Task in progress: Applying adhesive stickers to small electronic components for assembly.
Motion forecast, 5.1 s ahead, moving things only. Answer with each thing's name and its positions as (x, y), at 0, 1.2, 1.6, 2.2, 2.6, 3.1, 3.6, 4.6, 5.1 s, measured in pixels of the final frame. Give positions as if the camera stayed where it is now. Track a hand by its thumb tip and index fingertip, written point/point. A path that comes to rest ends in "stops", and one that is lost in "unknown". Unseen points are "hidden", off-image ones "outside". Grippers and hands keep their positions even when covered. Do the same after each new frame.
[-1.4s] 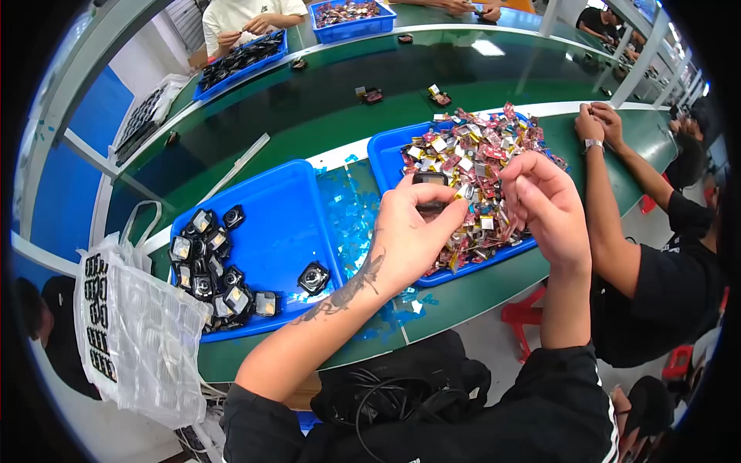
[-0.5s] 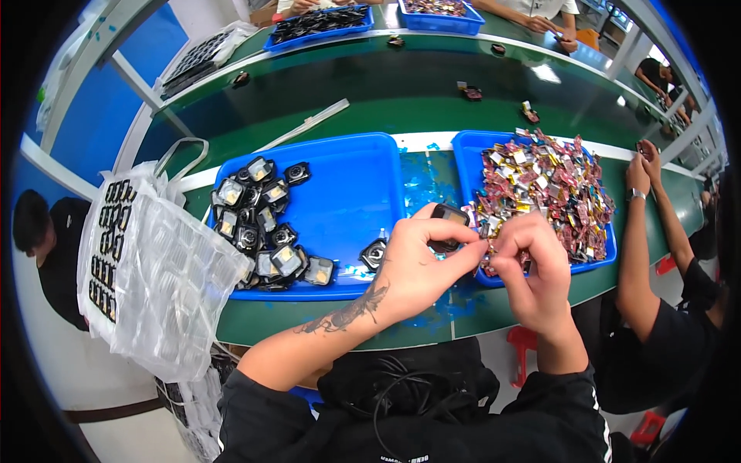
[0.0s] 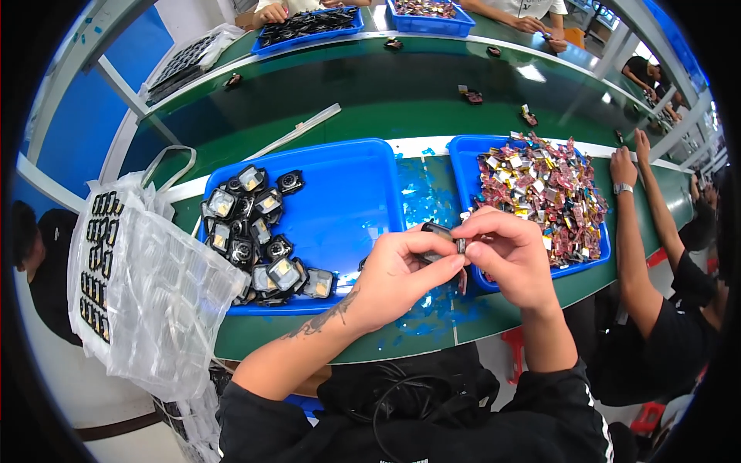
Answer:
black watch casing: (438, 235) (446, 231) (451, 237) (442, 226) (442, 236) (448, 244) (448, 242) (469, 115) (469, 115)
red circuit board with battery: (462, 264) (447, 261) (452, 266) (452, 251) (463, 264) (462, 243) (457, 239) (465, 112) (465, 112)
black watch casing: (318, 284) (318, 284) (318, 284) (318, 284) (318, 284) (318, 284) (318, 284) (342, 247) (386, 212)
left hand: (453, 260)/(462, 252) (443, 260)/(448, 220) (440, 262)/(447, 224) (426, 238)/(427, 195) (439, 269)/(450, 252) (446, 266)/(454, 223) (447, 260)/(452, 210) (338, 245)/(330, 230) (388, 213)/(391, 198)
right hand: (470, 250)/(461, 231) (457, 251)/(458, 242) (459, 250)/(478, 257) (463, 264)/(468, 246) (476, 262)/(480, 250) (462, 254)/(480, 236) (460, 251)/(475, 228) (447, 96)/(449, 89) (490, 199)/(499, 196)

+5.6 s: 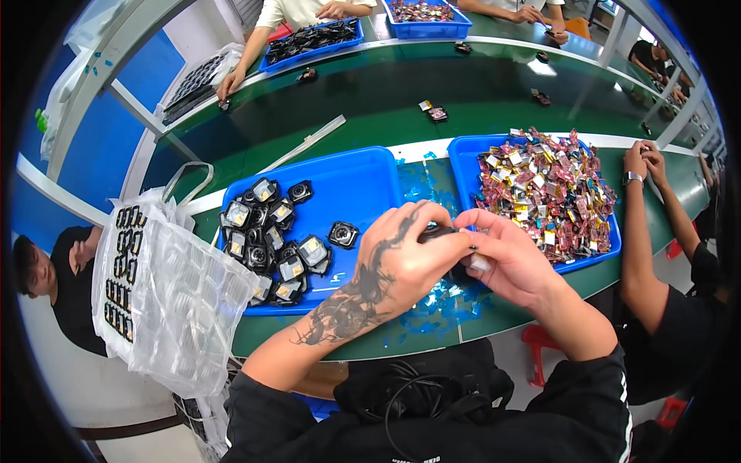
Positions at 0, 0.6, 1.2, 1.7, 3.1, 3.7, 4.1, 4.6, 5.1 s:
black watch casing: (435, 235) (416, 257) (401, 249) (392, 225) (442, 233) (449, 246) (430, 222) (437, 258) (438, 266)
red circuit board with battery: (477, 259) (461, 258) (436, 238) (447, 249) (441, 262) (473, 261) (441, 259) (451, 283) (457, 280)
left hand: (450, 250)/(466, 235) (447, 267)/(445, 256) (436, 253)/(432, 243) (415, 227)/(416, 199) (438, 259)/(444, 218) (435, 266)/(449, 230) (419, 245)/(431, 206) (432, 277)/(446, 262) (443, 290)/(443, 283)
right hand: (467, 234)/(458, 226) (466, 253)/(467, 256) (467, 239)/(461, 223) (480, 234)/(473, 233) (453, 250)/(452, 242) (456, 257)/(479, 254) (436, 284)/(451, 257) (469, 278)/(471, 262) (474, 278)/(479, 272)

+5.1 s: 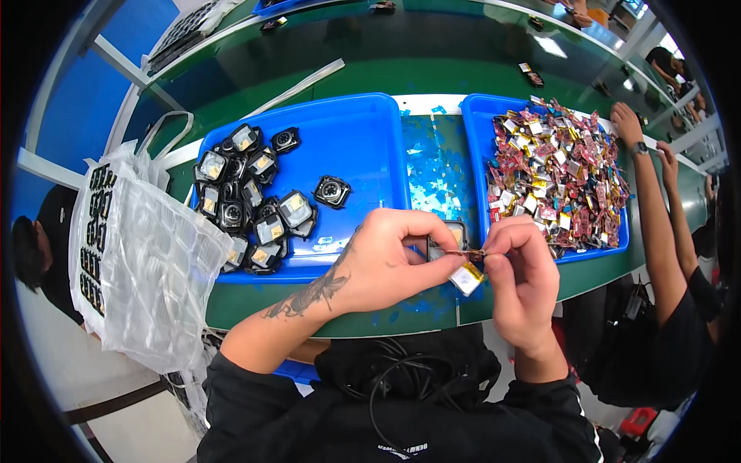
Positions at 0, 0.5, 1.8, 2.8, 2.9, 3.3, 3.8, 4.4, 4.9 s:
black watch casing: (447, 240) (458, 231) (411, 172) (421, 68) stops
red circuit board with battery: (469, 259) (477, 247) (425, 190) (428, 66) stops
black watch casing: (366, 227) (366, 227) hidden (364, 239) (362, 238) (395, 212) (417, 191) (412, 205) (403, 205)
left hand: (447, 266)/(448, 258) (452, 254)/(473, 220) (428, 188)/(422, 146) (387, 62)/(386, 46) (383, 83)/(388, 71) (393, 205)/(405, 199) (422, 205)/(436, 166) (441, 253)/(444, 236) (425, 247)/(435, 229)
right hand: (486, 257)/(493, 251) (479, 242)/(503, 218) (466, 238)/(468, 229) (372, 245)/(381, 219) (366, 247)/(380, 217) (439, 228)/(442, 220) (562, 196)/(560, 192) (469, 226)/(463, 219) (453, 221)/(453, 219)

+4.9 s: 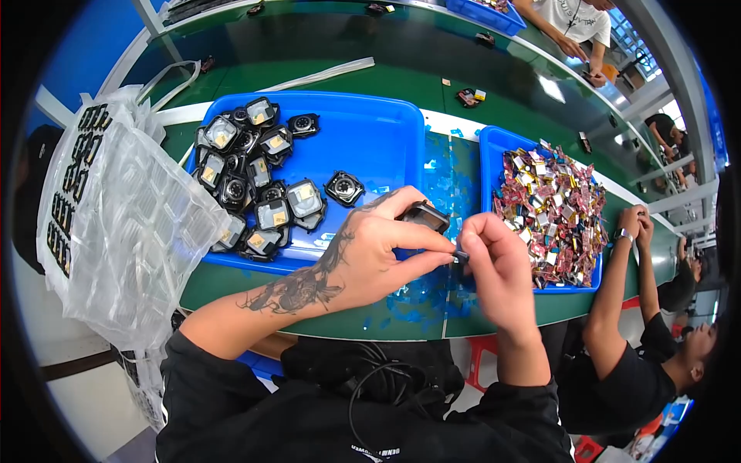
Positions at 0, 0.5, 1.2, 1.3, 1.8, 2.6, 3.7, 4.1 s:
black watch casing: (426, 218) (441, 212) (453, 221) (452, 221) (452, 224) (444, 232) (450, 230) (432, 208)
red circuit board with battery: (461, 258) (464, 245) (444, 260) (443, 261) (442, 262) (460, 262) (451, 255) (446, 230)
left hand: (433, 260)/(447, 245) (440, 246)/(462, 220) (437, 250)/(453, 202) (435, 250)/(450, 204) (433, 247)/(449, 201) (431, 262)/(441, 251) (439, 245)/(449, 200) (431, 227)/(422, 170)
right hand: (461, 240)/(461, 239) (482, 232)/(481, 224) (451, 237)/(456, 227) (450, 235)/(455, 228) (453, 230)/(476, 231) (470, 260)/(475, 258) (445, 266)/(483, 239) (433, 259)/(469, 233)

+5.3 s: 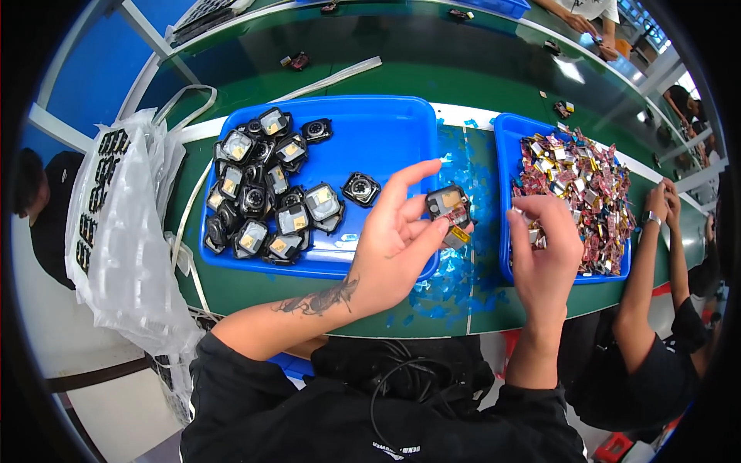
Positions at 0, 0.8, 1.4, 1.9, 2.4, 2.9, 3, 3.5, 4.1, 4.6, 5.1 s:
black watch casing: (447, 204) (435, 200) (434, 207) (468, 69) (475, 72) stops
red circuit board with battery: (459, 225) (441, 231) (435, 231) (474, 87) (475, 80) stops
black watch casing: (361, 189) (361, 189) (361, 189) (369, 189) (360, 185) (397, 167) (399, 178) (407, 199) (419, 193) (438, 203) (449, 208)
red circuit board with battery: hidden hidden hidden hidden hidden (485, 224) (476, 229) (478, 243) (478, 242) (444, 259) (472, 261)
left hand: (443, 223)/(435, 165) (444, 230)/(439, 160) (446, 224)/(435, 173) (364, 188)/(366, 161) (362, 195)/(356, 171) (402, 159)/(403, 163) (393, 151)/(408, 165) (428, 202)/(417, 168) (419, 186)/(419, 169) (439, 208)/(438, 189) (443, 219)/(453, 186)
right hand: (520, 212)/(526, 205) (469, 223)/(481, 219) (457, 227)/(479, 185) (475, 83)/(485, 58) (464, 124)/(469, 107) (499, 218)/(495, 204) (502, 225)/(495, 208) (505, 225)/(503, 212) (498, 233)/(496, 209) (455, 240)/(462, 223) (471, 263)/(483, 263)

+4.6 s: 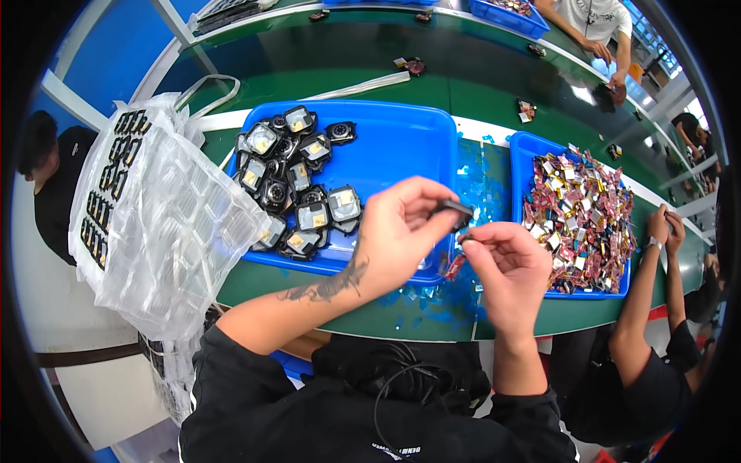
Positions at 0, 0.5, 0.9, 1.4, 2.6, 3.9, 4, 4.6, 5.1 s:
black watch casing: (454, 212) (465, 217) (457, 211) (481, 216) (478, 211) (458, 226) (459, 225) (476, 222) (480, 127)
red circuit board with battery: (455, 265) (483, 268) (467, 275) (472, 258) (471, 250) (475, 250) (473, 253) (476, 243) (491, 146)
left hand: (454, 217)/(453, 198) (457, 226)/(468, 197) (451, 218)/(459, 193) (461, 238)/(475, 205) (460, 221)/(470, 197) (459, 248)/(463, 238) (459, 252)/(466, 237) (465, 247)/(485, 217) (386, 187)/(383, 150)
right hand: (466, 247)/(474, 232) (481, 269)/(493, 269) (473, 266)/(484, 263) (479, 233)/(485, 224) (472, 214)/(495, 203) (486, 250)/(492, 229) (478, 248)/(488, 225) (484, 236)/(505, 205) (493, 135)/(498, 103)

